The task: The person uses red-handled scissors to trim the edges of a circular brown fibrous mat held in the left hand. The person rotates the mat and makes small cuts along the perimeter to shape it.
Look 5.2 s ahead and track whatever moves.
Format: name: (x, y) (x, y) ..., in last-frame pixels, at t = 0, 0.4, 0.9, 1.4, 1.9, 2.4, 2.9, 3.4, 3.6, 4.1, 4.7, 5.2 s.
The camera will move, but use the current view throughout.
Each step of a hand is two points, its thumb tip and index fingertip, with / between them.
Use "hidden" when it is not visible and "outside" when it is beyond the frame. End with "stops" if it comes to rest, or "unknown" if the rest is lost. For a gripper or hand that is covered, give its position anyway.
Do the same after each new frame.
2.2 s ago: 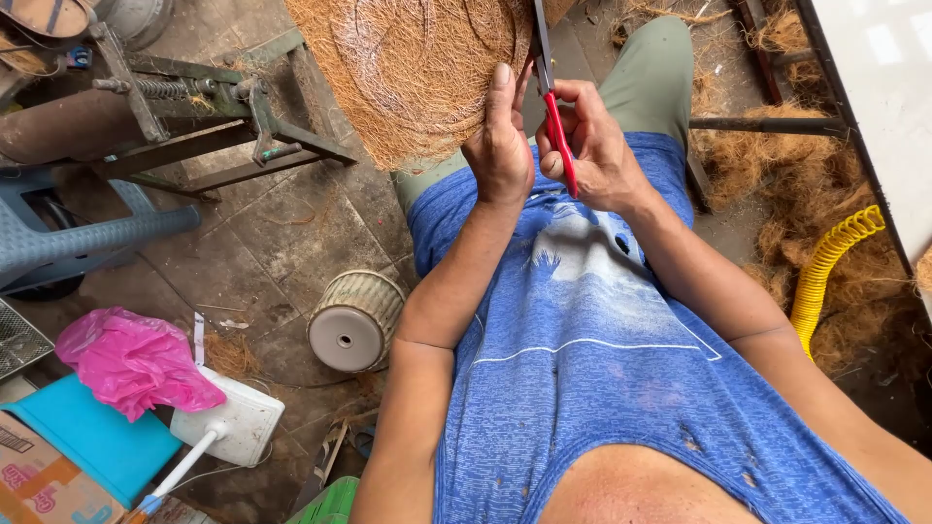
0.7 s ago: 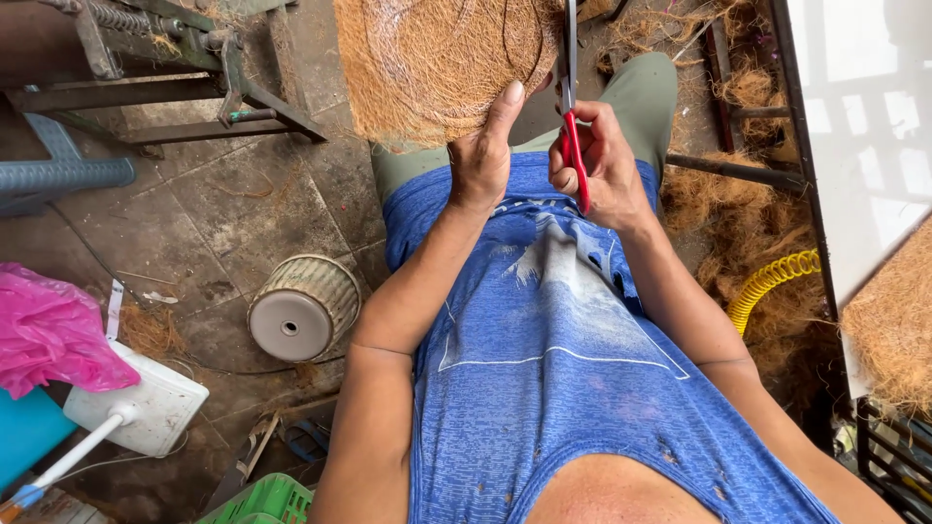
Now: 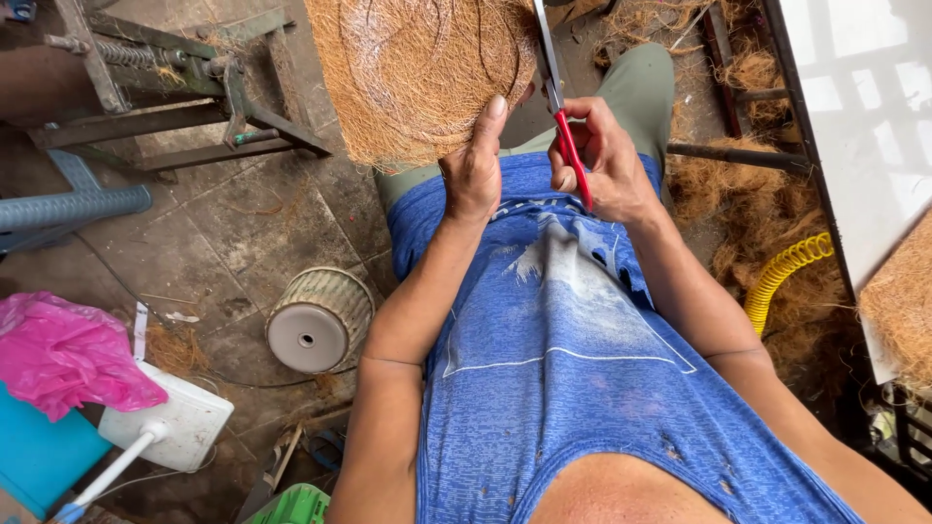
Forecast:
red-handled scissors: (558, 108) (561, 108) (573, 103) (577, 108) (583, 106) (586, 107) (587, 107) (588, 108) (591, 107) (599, 106) stops
brown fibrous mat with circular pattern: (430, 61) (432, 56) (453, 56) (461, 62) (466, 67) (473, 70) (475, 70) (476, 72) (477, 69) (491, 69) (492, 73) (500, 73)
left hand: (505, 103)/(514, 89) (506, 103)/(513, 85) (516, 114)/(532, 102) (518, 117)/(534, 102) (517, 124)/(524, 102) (520, 128)/(528, 114) (515, 132)/(536, 133) (516, 135)/(535, 139) (518, 137)/(536, 136) (527, 141)/(548, 147) (526, 147)/(545, 149) (536, 145)/(557, 151)
right hand: (552, 181)/(554, 117) (561, 182)/(559, 121) (568, 182)/(571, 120) (572, 184)/(577, 124) (587, 182)/(580, 122) (581, 178)/(585, 126) (587, 179)/(587, 128) (589, 180)/(587, 127) (591, 183)/(592, 130) (605, 181)/(599, 128) stops

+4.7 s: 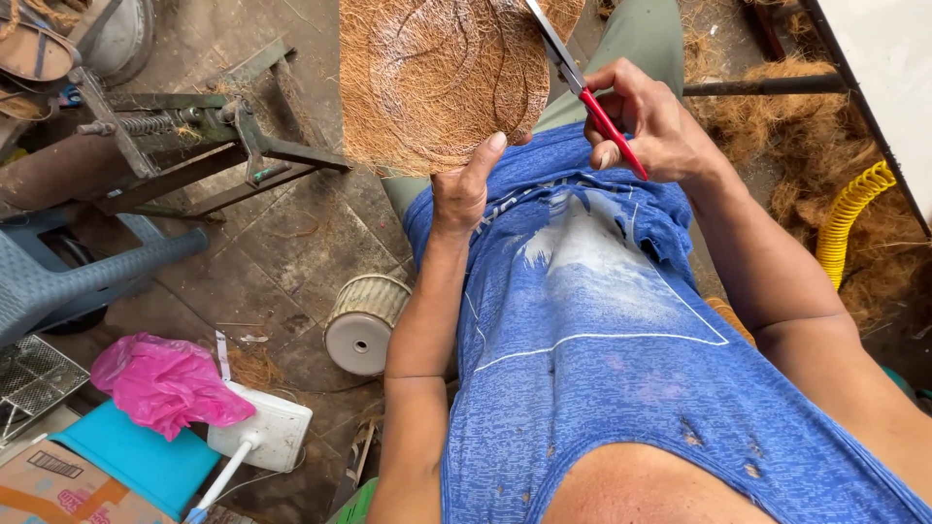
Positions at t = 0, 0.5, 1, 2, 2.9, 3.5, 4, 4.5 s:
red-handled scissors: (577, 84) (574, 78) (581, 76) (593, 78) (592, 74) (594, 76) (593, 79) (599, 82)
left hand: (503, 138)/(524, 136) (511, 136)/(536, 137) (508, 138)/(528, 131) (507, 138)/(527, 137) (512, 139)/(530, 137) (499, 140)/(489, 109) (494, 144)/(511, 150) (492, 147)/(506, 155)
right hand: (593, 163)/(584, 100) (592, 157)/(582, 98) (598, 153)/(589, 97) (609, 155)/(602, 88) (607, 150)/(603, 87) (620, 149)/(604, 93) (619, 150)/(602, 97) (618, 157)/(607, 96)

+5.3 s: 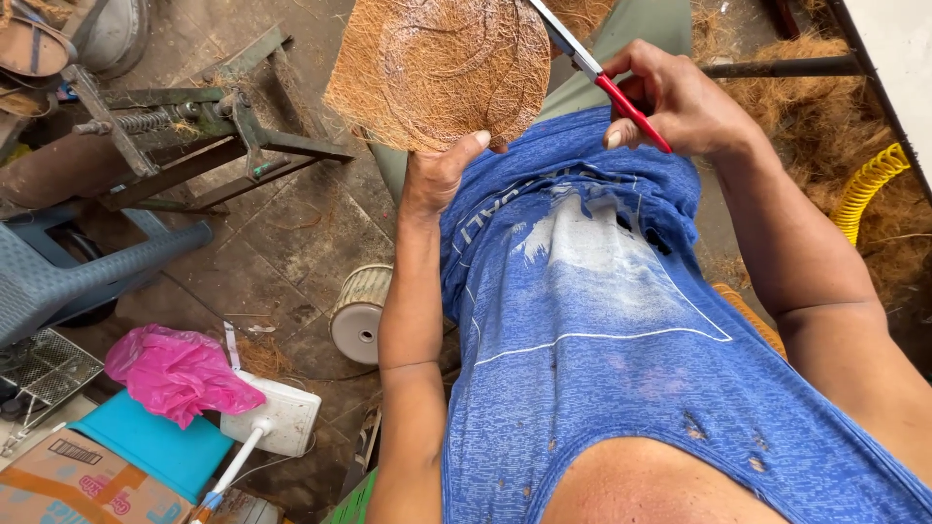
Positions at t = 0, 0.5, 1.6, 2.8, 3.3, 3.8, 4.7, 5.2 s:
red-handled scissors: (593, 70) (580, 72) (580, 68) (572, 70) (563, 76) (562, 73) (543, 78) (531, 72)
brown fibrous mat with circular pattern: (454, 64) (437, 47) (457, 45) (450, 45) (445, 44) (444, 35) (421, 13) (420, 4)
left hand: (489, 139)/(500, 141) (421, 106)/(421, 134) (436, 95)/(420, 75) (427, 88)/(427, 85) (423, 85)/(423, 82) (427, 80)/(412, 61) (348, 82)/(354, 26) (476, 61)/(422, 22)
right hand: (607, 147)/(602, 87) (590, 148)/(585, 86) (594, 146)/(582, 80) (582, 149)/(573, 87) (571, 148)/(563, 87) (574, 148)/(564, 88) (558, 154)/(540, 90) (538, 149)/(533, 86)

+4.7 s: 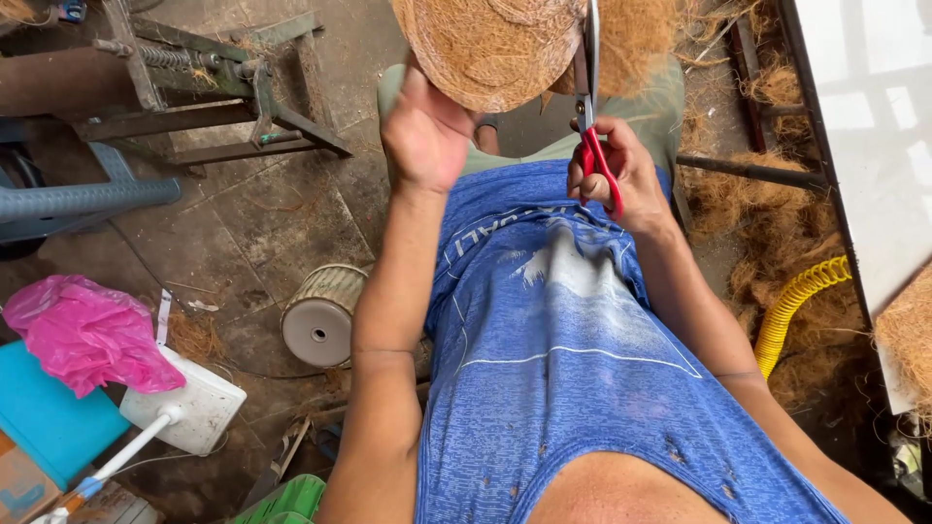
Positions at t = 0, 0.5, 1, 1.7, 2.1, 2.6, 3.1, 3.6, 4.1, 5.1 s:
red-handled scissors: (587, 119) (576, 113) (575, 166) (571, 147) (587, 157) (578, 167) (566, 173) (563, 181) (561, 140) (577, 129)
brown fibrous mat with circular pattern: (498, 35) (500, 27) (468, 20) (506, 8) (519, 32) (539, 48) (515, 61) (469, 30) (472, 16) (483, 12)
left hand: (416, 74)/(433, 28) (534, 88)/(496, 43) (456, 62)/(431, 22) (441, 23)/outside (443, 28)/outside (452, 30)/outside (474, 76)/(438, 33) (461, 54)/(449, 29) (525, 62)/(539, 58) (563, 57)/(562, 59)
right hand: (587, 188)/(579, 131) (569, 179)/(572, 126) (599, 229)/(579, 178) (614, 198)/(563, 163) (633, 213)/(582, 174) (620, 221)/(600, 203) (599, 236)/(582, 198) (589, 246)/(560, 195) (550, 206)/(557, 152) (557, 200)/(567, 144)

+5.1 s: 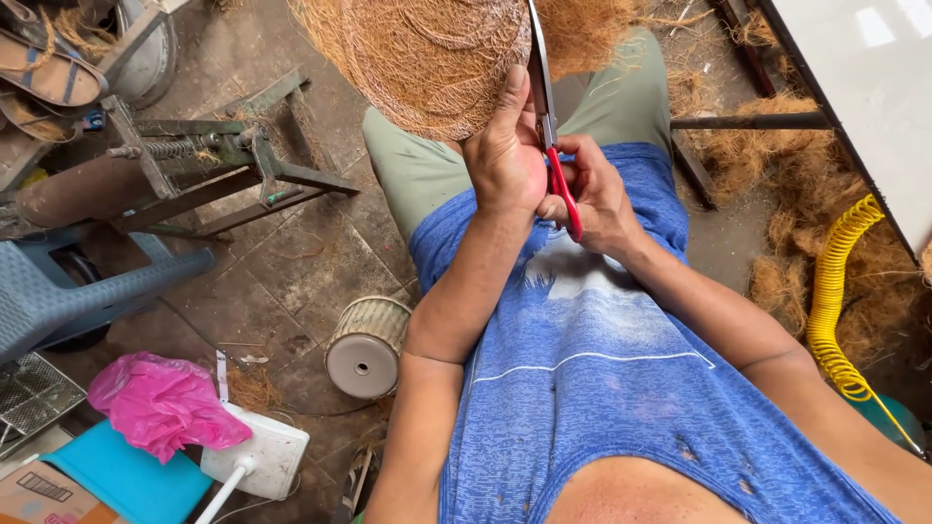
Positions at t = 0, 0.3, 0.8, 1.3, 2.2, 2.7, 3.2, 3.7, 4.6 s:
red-handled scissors: (549, 138) (555, 132) (567, 124) (573, 131) (617, 46) (589, 88) (552, 194) (554, 185) (547, 204)
brown fibrous mat with circular pattern: (434, 52) (446, 42) (457, 41) (474, 32) (471, 82) (483, 85) (503, 74) (501, 82) (495, 100)
left hand: (518, 75)/(521, 75) (522, 76)/(516, 61) (526, 78)/(533, 77) (521, 85)/(506, 54) (430, 113)/(431, 79) (449, 111)/(426, 80) (446, 85)/(414, 32) (437, 96)/(435, 67) (429, 102)/(431, 92)
right hand: (543, 211)/(545, 153) (551, 208)/(550, 149) (559, 201)/(565, 138) (567, 200)/(572, 155) (577, 114)/(605, 48) (546, 151)/(585, 99) (601, 238)/(563, 217) (589, 244)/(568, 201) (587, 266)/(565, 222)

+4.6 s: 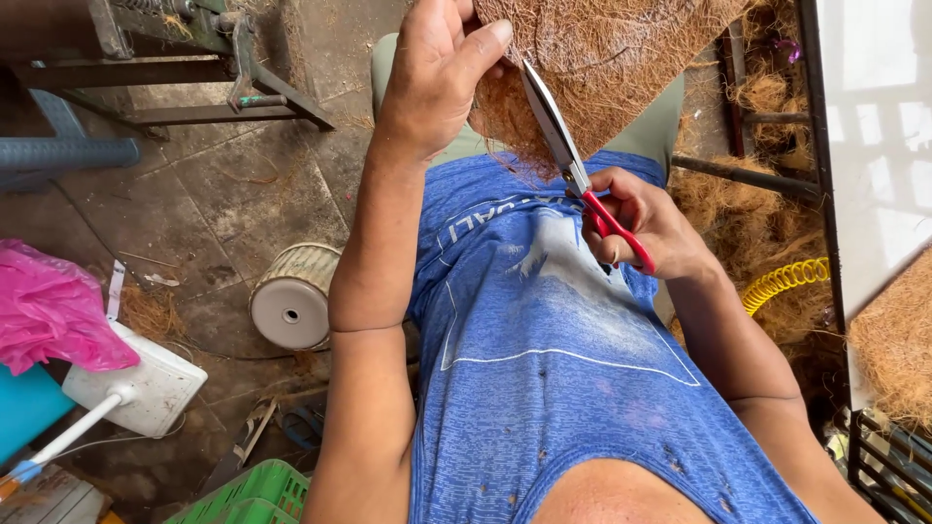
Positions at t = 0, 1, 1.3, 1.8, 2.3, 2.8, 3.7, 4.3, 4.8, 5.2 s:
red-handled scissors: (578, 180) (579, 190) (577, 192) (572, 192) (567, 195) (571, 193) (562, 189) (544, 180) (558, 178) (564, 179)
brown fibrous mat with circular pattern: (580, 47) (593, 52) (587, 53) (592, 58) (592, 62) (585, 61) (569, 67) (566, 55) (574, 60) (578, 63)
left hand: (507, 24)/(512, 13) (518, 40)/(520, 2) (512, 43)/outside (514, 52)/(518, 1) (515, 55)/(522, 9) (517, 57)/(517, 11) (502, 57)/(504, 8) (498, 49)/(491, 12) (501, 52)/(495, 16) (508, 54)/(498, 11)
right hand: (607, 253)/(586, 206) (592, 267)/(587, 212) (598, 264)/(581, 210) (592, 269)/(572, 210) (579, 269)/(572, 212) (578, 266)/(576, 212) (590, 261)/(560, 208) (553, 254)/(542, 192) (554, 253)/(559, 188) (557, 254)/(567, 190)

